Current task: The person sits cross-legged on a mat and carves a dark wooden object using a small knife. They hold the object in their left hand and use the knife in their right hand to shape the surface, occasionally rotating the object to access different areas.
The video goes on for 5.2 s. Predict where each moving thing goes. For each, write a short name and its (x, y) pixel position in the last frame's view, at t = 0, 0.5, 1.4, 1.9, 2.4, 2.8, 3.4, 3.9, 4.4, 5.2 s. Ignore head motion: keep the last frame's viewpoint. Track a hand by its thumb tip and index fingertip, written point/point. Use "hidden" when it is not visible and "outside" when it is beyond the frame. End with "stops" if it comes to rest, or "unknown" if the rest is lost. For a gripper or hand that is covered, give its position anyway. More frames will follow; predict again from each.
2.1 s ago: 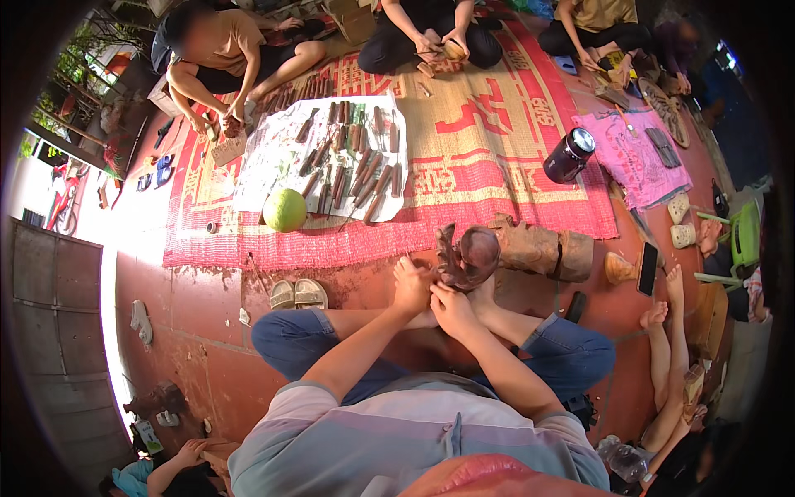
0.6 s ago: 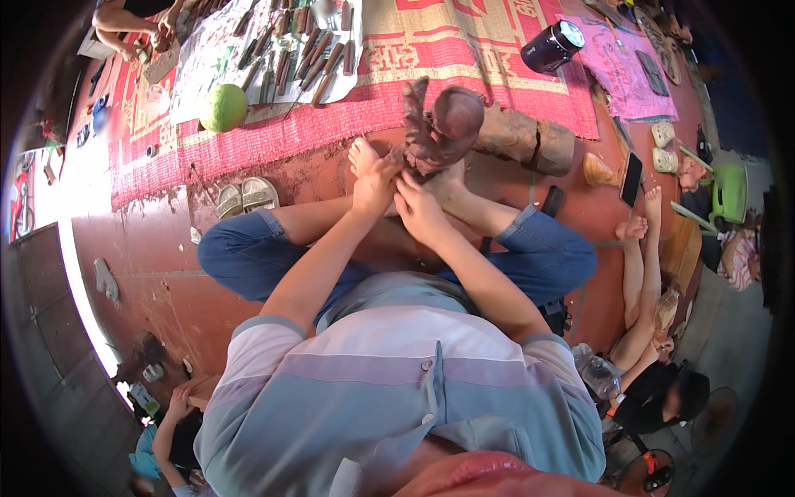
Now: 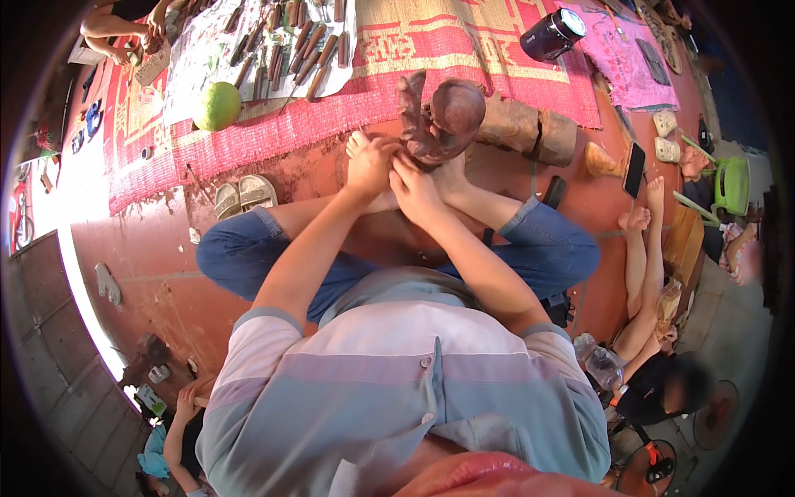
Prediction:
dark carved wooden statue: (440, 123) (431, 131) (433, 132) (422, 129) (429, 132) (422, 131) (416, 139) (418, 128) (433, 127) (435, 127)
flat metal carving knife: hidden hidden hidden hidden hidden hidden hidden hidden (376, 186) (398, 204)
left hand: (389, 163)/(395, 154) (393, 181)/(395, 168) (396, 173)/(400, 165) (393, 172)/(399, 167) (390, 166)/(394, 159) (387, 163)/(388, 154) (384, 168)/(389, 158) (386, 161)/(396, 153) (390, 210)/(389, 210) (389, 186)/(398, 174)
right hand: (393, 178)/(395, 163) (394, 191)/(395, 178) (394, 193)/(395, 179) (387, 188)/(389, 175) (384, 188)/(390, 175) (382, 183)/(386, 173) (376, 196)/(384, 175) (382, 173)/(386, 169) (419, 200)/(409, 177) (385, 204)/(389, 190)

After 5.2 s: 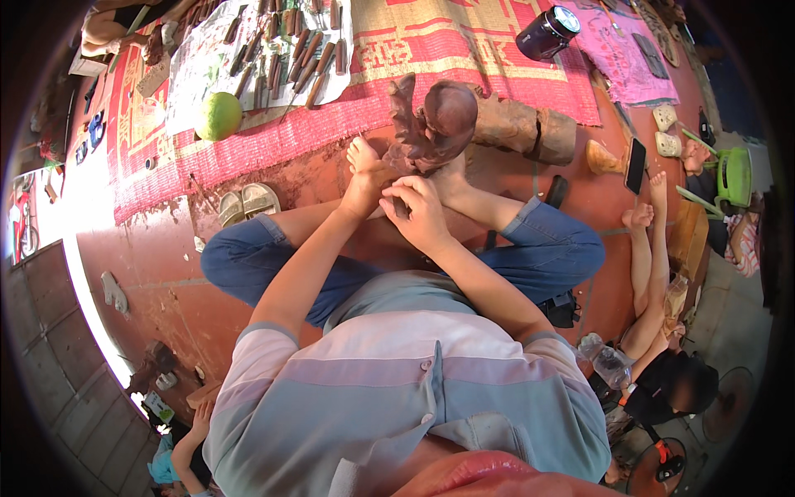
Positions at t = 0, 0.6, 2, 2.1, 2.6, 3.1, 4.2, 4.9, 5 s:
dark carved wooden statue: (434, 127) (431, 126) (391, 129) (403, 130) (402, 126) (393, 127) (433, 127) stops
flat metal carving knife: (399, 205) (396, 188) hidden hidden hidden hidden hidden (393, 188) (394, 188)
left hand: (390, 187)/(399, 175) (385, 170)/(392, 160) (383, 166)/(390, 160) (384, 172)/(391, 162) (379, 165)/(386, 154) (376, 168)/(383, 159) (389, 175)/(397, 162) stops
right hand: (385, 205)/(389, 191) (385, 186)/(391, 169) (379, 192)/(381, 179) (381, 194)/(383, 184) (376, 187)/(381, 180) (376, 190)/(377, 179) (391, 195)/(392, 177) (388, 190)/(387, 174) (387, 193)/(386, 175)

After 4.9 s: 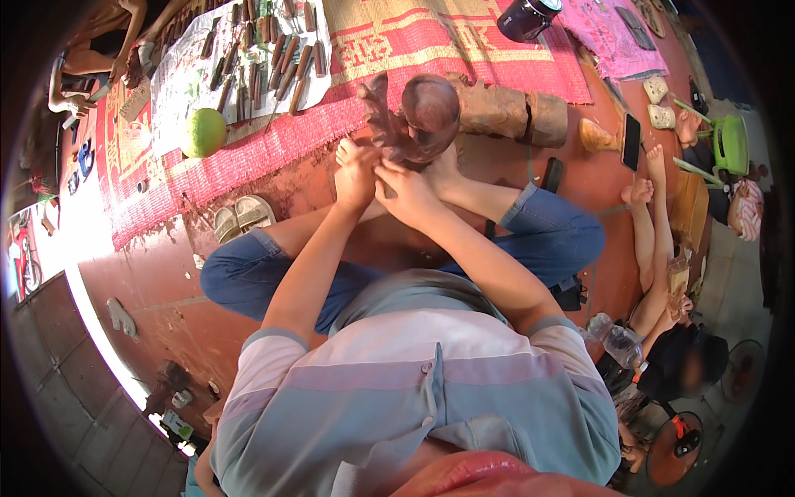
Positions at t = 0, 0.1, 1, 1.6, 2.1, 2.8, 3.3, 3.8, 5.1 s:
left hand: (378, 170)/(382, 162) (378, 170)/(383, 157) (377, 169)/(382, 157) (379, 173)/(386, 159) (383, 170)/(385, 158) (381, 172)/(386, 158) (382, 173)/(393, 159) (371, 172)/(382, 156) (370, 158)/(364, 151)
right hand: (380, 190)/(378, 173) (380, 193)/(378, 174) (381, 190)/(379, 173) (386, 193)/(383, 175) (387, 189)/(388, 175) (384, 187)/(386, 169) (380, 192)/(385, 183) (377, 186)/(378, 173) (345, 175)/(348, 169)

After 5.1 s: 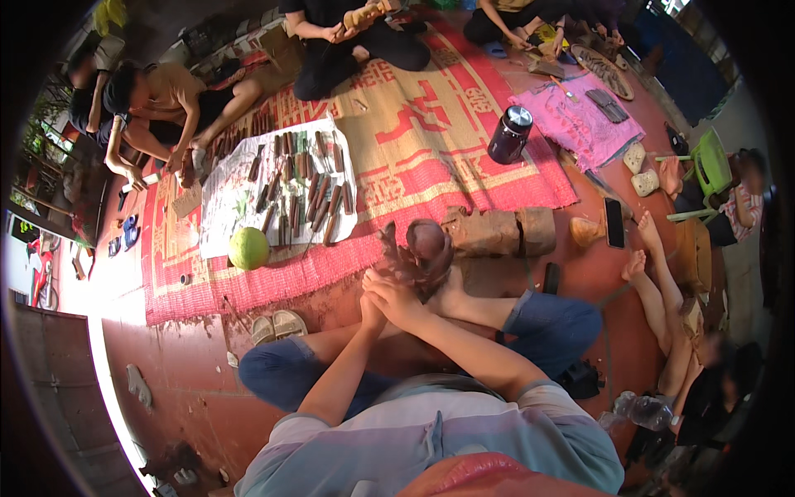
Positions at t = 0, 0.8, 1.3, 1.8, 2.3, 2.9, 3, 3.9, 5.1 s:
dark carved wooden statue: (416, 258) (418, 263) (416, 259) (416, 257) (411, 259) (412, 258) (414, 256) (410, 258) (433, 252)
left hand: (390, 285)/(384, 279) (353, 283)/(360, 275) (343, 284)/(350, 279) (352, 275)/(358, 274) (351, 275)/(359, 267) (358, 273)/(365, 267) (364, 268)/(368, 263) (391, 280)/(385, 274) (402, 286)/(394, 279)
right hand: (368, 297)/(370, 293) (346, 293)/(359, 299) (344, 290)/(358, 294) (342, 283)/(356, 289) (342, 288)/(356, 293) (341, 290)/(353, 293) (341, 287)/(352, 290) (348, 298)/(363, 303) (368, 301)/(379, 299)

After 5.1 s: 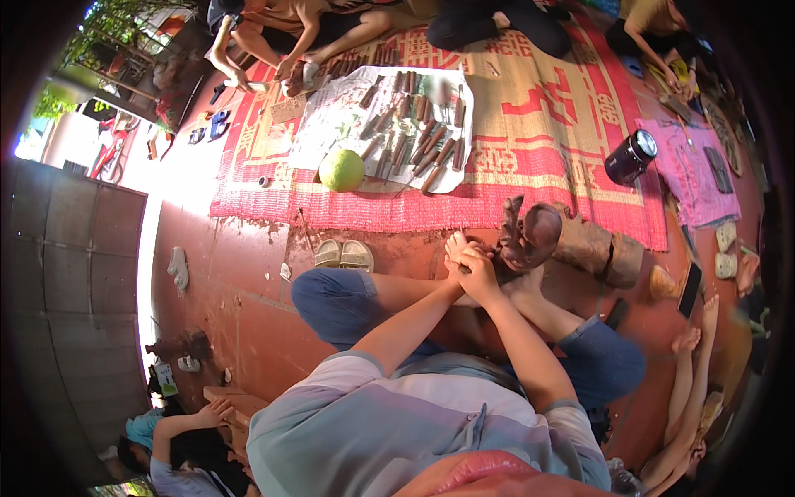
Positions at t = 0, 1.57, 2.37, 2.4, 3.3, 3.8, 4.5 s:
dark carved wooden statue: (525, 239) (510, 234) (523, 240) stops
flat metal carving knife: hidden hidden (585, 296) (590, 295) (629, 300) (645, 316) (622, 306)
left hand: (484, 260)/(478, 251) (476, 260)/(474, 253) (493, 273)/(490, 242) (494, 278)/(491, 246) (442, 320)/(421, 300) (464, 348)/(447, 313) (469, 235)/(428, 188)
right hand: (449, 263)/(459, 265) (449, 267)/(459, 273) (590, 290)/(577, 286) (601, 289)/(588, 284) (634, 294)/(630, 277) (648, 307)/(645, 294) (629, 296)/(616, 289)

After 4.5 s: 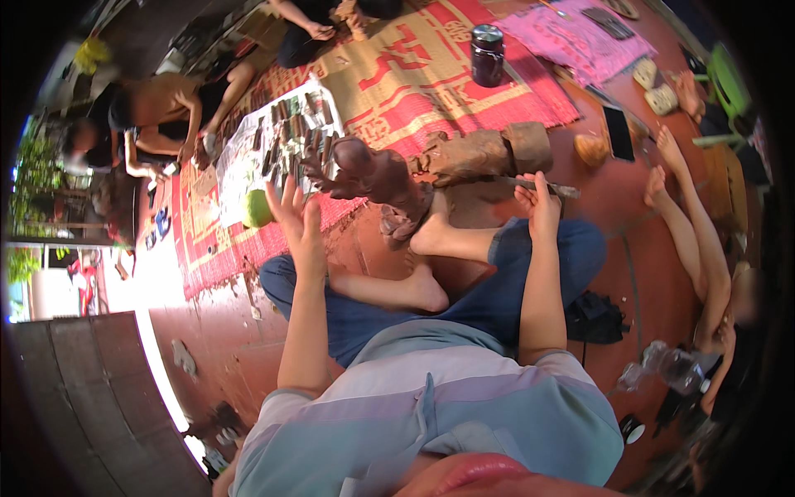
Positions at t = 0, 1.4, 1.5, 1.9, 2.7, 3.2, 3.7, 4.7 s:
dark carved wooden statue: (376, 181) (356, 176) (345, 172) (323, 172) (329, 184) (321, 190) (314, 186) (323, 184)
flat metal carving knife: (542, 188) (507, 184) (491, 180) (493, 181) (432, 188) (410, 175) (395, 183) (411, 175)
left hand: (316, 201)/(274, 184) (317, 119)/(304, 99) (296, 114)/(283, 96) (263, 128)/(253, 117) (270, 129)/(260, 129) (259, 138)/(255, 140) (255, 136)/(252, 135) (254, 123)/(262, 130)
right hand: (541, 174)/(526, 176) (504, 170)/(495, 174) (489, 171)/(482, 175) (474, 180)/(473, 176) (399, 203)/(404, 201) (387, 203)/(389, 201) (385, 212)/(385, 207) (387, 204)/(388, 202)

